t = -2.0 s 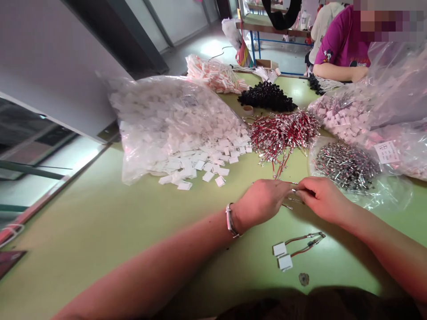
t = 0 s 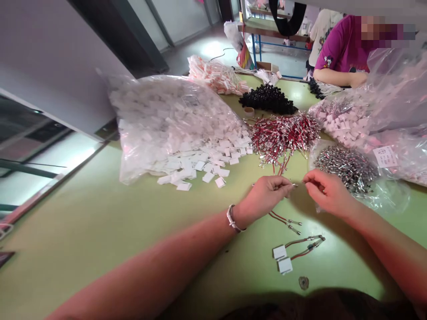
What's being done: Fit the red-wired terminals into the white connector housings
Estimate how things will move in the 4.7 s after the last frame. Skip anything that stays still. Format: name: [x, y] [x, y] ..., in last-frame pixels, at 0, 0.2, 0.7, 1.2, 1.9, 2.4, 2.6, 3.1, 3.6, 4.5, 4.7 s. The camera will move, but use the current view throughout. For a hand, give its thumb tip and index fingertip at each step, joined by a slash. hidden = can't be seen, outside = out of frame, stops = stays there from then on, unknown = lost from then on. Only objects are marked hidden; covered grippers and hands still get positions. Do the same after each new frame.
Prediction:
red wire with metal ends: [284, 185] [284, 185] [291, 198] [285, 219] stops
red wire with metal ends: hidden hidden hidden [282, 174] [285, 184] [287, 185] [286, 184] [288, 197] [285, 216] stops
red wire with metal ends: hidden hidden hidden hidden hidden hidden hidden hidden [276, 187] [283, 183] [283, 184]
small metal terminal: [303, 182] [296, 184] [303, 197] [302, 214] stops
small metal terminal: hidden hidden hidden hidden [297, 181] [297, 183] [297, 181] [297, 196] [302, 211] hidden hidden
left hand: [292, 187]/[291, 195] [290, 187]/[290, 195] [300, 199]/[297, 198] [287, 173]/[288, 177] [292, 184]/[292, 193] [291, 185]/[291, 194] [292, 184]/[293, 193] [290, 199]/[286, 203] [279, 188]/[278, 188] [288, 183]/[288, 190] [288, 183]/[287, 190]
right hand: [308, 184]/[304, 185] [301, 188]/[297, 190] [303, 204]/[301, 209] [321, 171]/[321, 174] [303, 185]/[294, 185] [304, 188]/[297, 188] [304, 185]/[297, 186] [304, 198]/[303, 204] [318, 165]/[320, 167] [298, 185]/[291, 188] [299, 185]/[290, 187]

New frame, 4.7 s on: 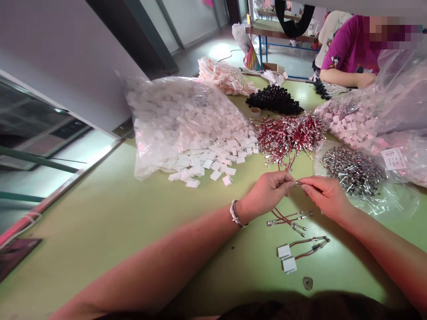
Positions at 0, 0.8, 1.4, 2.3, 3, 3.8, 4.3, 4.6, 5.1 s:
red wire with metal ends: [288, 184] [290, 190] [293, 189] [294, 194] [298, 246] [305, 247] stops
red wire with metal ends: hidden hidden hidden hidden hidden [288, 205] [293, 193] [293, 197] [289, 204]
white connector housing: hidden hidden [233, 177] [275, 194] [279, 237] [287, 254] stops
white connector housing: hidden hidden hidden hidden hidden [233, 169] [267, 193] [272, 199] [277, 207]
left hand: [293, 182]/[292, 190] [259, 160]/[261, 164] [235, 181]/[232, 177] [278, 199]/[280, 192] [280, 245]/[286, 235] [234, 171]/[241, 169] [271, 197]/[271, 189] [277, 207]/[278, 195] [282, 215]/[278, 205]
right hand: [304, 185]/[295, 187] [308, 194]/[306, 193] [294, 190]/[294, 193] [298, 194]/[295, 198] [292, 216]/[295, 218] [291, 207]/[295, 214] [296, 195]/[291, 201] [293, 200]/[289, 206] [288, 205]/[290, 214]

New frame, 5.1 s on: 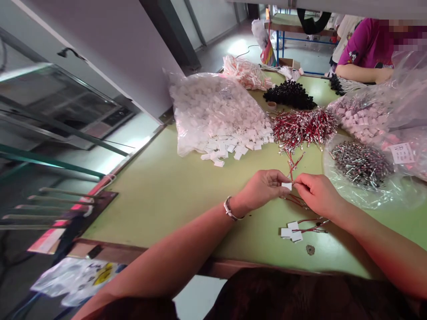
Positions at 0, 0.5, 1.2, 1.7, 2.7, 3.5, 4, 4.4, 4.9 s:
red wire with metal ends: [296, 186] [306, 224] [307, 221] [307, 221] [307, 221] hidden hidden hidden hidden
red wire with metal ends: hidden hidden [300, 185] [295, 184] [295, 186] [306, 221] stops
red wire with metal ends: hidden hidden hidden hidden hidden [292, 195] [299, 190] stops
white connector housing: [286, 187] [292, 228] [292, 227] [292, 227] [292, 227] hidden hidden hidden hidden
white connector housing: hidden hidden [221, 156] [280, 180] [285, 186] [290, 228] stops
white connector housing: hidden hidden hidden hidden hidden [246, 159] [269, 169] [278, 176] [280, 179]
left hand: [291, 192]/[288, 185] [285, 230]/[274, 223] [225, 163]/[223, 154] [285, 183]/[285, 178] [291, 189]/[286, 186] [248, 161]/[249, 156] [272, 172]/[273, 166] [282, 179]/[282, 174] [282, 180]/[283, 177]
right hand: [296, 186]/[297, 194] [293, 201]/[299, 202] [302, 186]/[302, 190] [299, 185]/[297, 189] [291, 191]/[296, 198] [293, 197]/[294, 202] [294, 188]/[296, 191] [298, 183]/[298, 188] [297, 188]/[293, 192]

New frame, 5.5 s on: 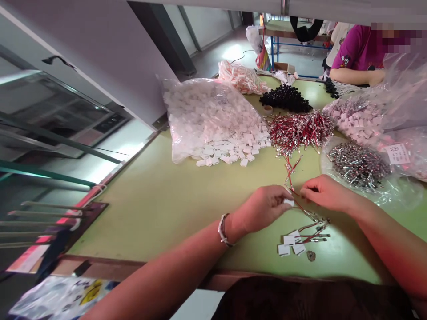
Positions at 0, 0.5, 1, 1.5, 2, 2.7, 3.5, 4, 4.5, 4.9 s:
red wire with metal ends: [304, 211] [299, 221] [299, 225] [299, 225] [299, 225] hidden hidden hidden hidden hidden
red wire with metal ends: hidden [297, 192] [298, 187] [297, 188] [295, 191] [300, 222] [299, 209] stops
red wire with metal ends: hidden hidden [289, 175] [289, 175] [289, 175] [291, 174] [296, 179] [297, 185] [296, 188] [294, 184]
white connector housing: [289, 203] [284, 214] [283, 224] stops
white connector housing: hidden hidden [247, 161] [262, 172] [278, 189] [284, 222] [284, 209] stops
white connector housing: hidden hidden hidden hidden [257, 164] [257, 164] [272, 175] [270, 177] [272, 178] [275, 182]
left hand: [291, 210]/[293, 207] [292, 220]/[283, 210] [251, 167]/[253, 167] [269, 178]/[269, 174] [281, 185]/[281, 187] [289, 219]/[285, 215] [274, 178]/[274, 173] [273, 176]/[273, 174] [275, 177]/[278, 176] [276, 180]/[277, 181]
right hand: [301, 194]/[307, 205] [304, 194]/[304, 198] [301, 189]/[300, 195] [299, 189]/[296, 195] [295, 191]/[293, 198] [298, 184]/[298, 188] [300, 184]/[294, 183] [301, 187]/[300, 192] [293, 187]/[297, 197] [298, 185]/[299, 192]

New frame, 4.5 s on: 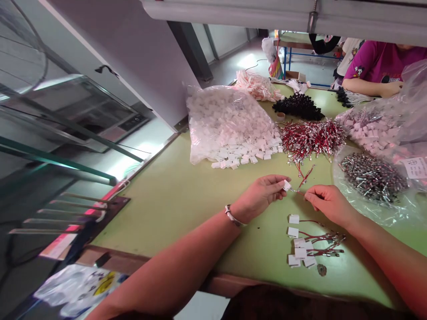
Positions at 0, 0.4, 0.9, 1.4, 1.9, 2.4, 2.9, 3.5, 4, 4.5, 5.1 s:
red wire with metal ends: [308, 196] [307, 192] [305, 194] [306, 193] [305, 196] [314, 190] [315, 205] [304, 182] [303, 182] [303, 183] [304, 190]
white connector housing: [286, 185] [288, 189] [292, 194] [298, 195] [298, 198] [307, 194] hidden hidden hidden hidden hidden
left hand: [289, 183]/[290, 183] [289, 186]/[289, 187] [297, 195]/[293, 194] [301, 195]/[298, 194] [304, 199]/[299, 197] [318, 188]/[314, 190] [311, 202]/[306, 205] [297, 184]/[305, 185] [307, 183]/[308, 190] [307, 183]/[307, 192] [311, 187]/[305, 194]
right hand: [305, 194]/[309, 205] [310, 193]/[311, 200] [307, 195]/[306, 200] [309, 196]/[303, 196] [304, 198]/[305, 203] [311, 194]/[313, 200] [343, 168]/[342, 170] [317, 186]/[315, 189] [319, 184]/[315, 186] [318, 186]/[315, 189] [315, 194]/[319, 202]

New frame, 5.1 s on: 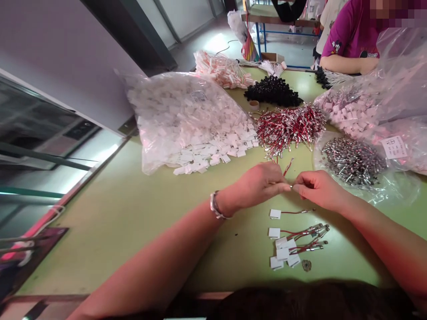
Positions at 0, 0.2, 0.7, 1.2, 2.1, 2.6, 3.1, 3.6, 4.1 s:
red wire with metal ends: [284, 187] [279, 221] [279, 228] stops
red wire with metal ends: [288, 168] [288, 168] [278, 162] [280, 173] [282, 182] [291, 173] [290, 162] [293, 167] [292, 172]
white connector housing: hidden hidden hidden hidden hidden hidden [245, 152] [264, 157] [279, 170]
small metal terminal: [292, 187] [292, 219] hidden hidden hidden hidden hidden hidden hidden
small metal terminal: hidden hidden hidden [296, 171] [293, 182] [302, 172] hidden hidden hidden
left hand: [289, 183]/[285, 190] [280, 181]/[283, 185] [280, 163]/[282, 167] [290, 173]/[290, 181] [290, 183]/[291, 188] [283, 174]/[287, 178] [245, 155]/[244, 151] [270, 157]/[267, 156] [280, 170]/[281, 166]
right hand: [295, 189]/[300, 197] [299, 212]/[302, 221] [325, 162]/[327, 164] [302, 172]/[301, 175] [298, 185]/[297, 192] [306, 175]/[300, 173] [294, 162]/[294, 167] [296, 168]/[297, 175] [293, 170]/[295, 180]

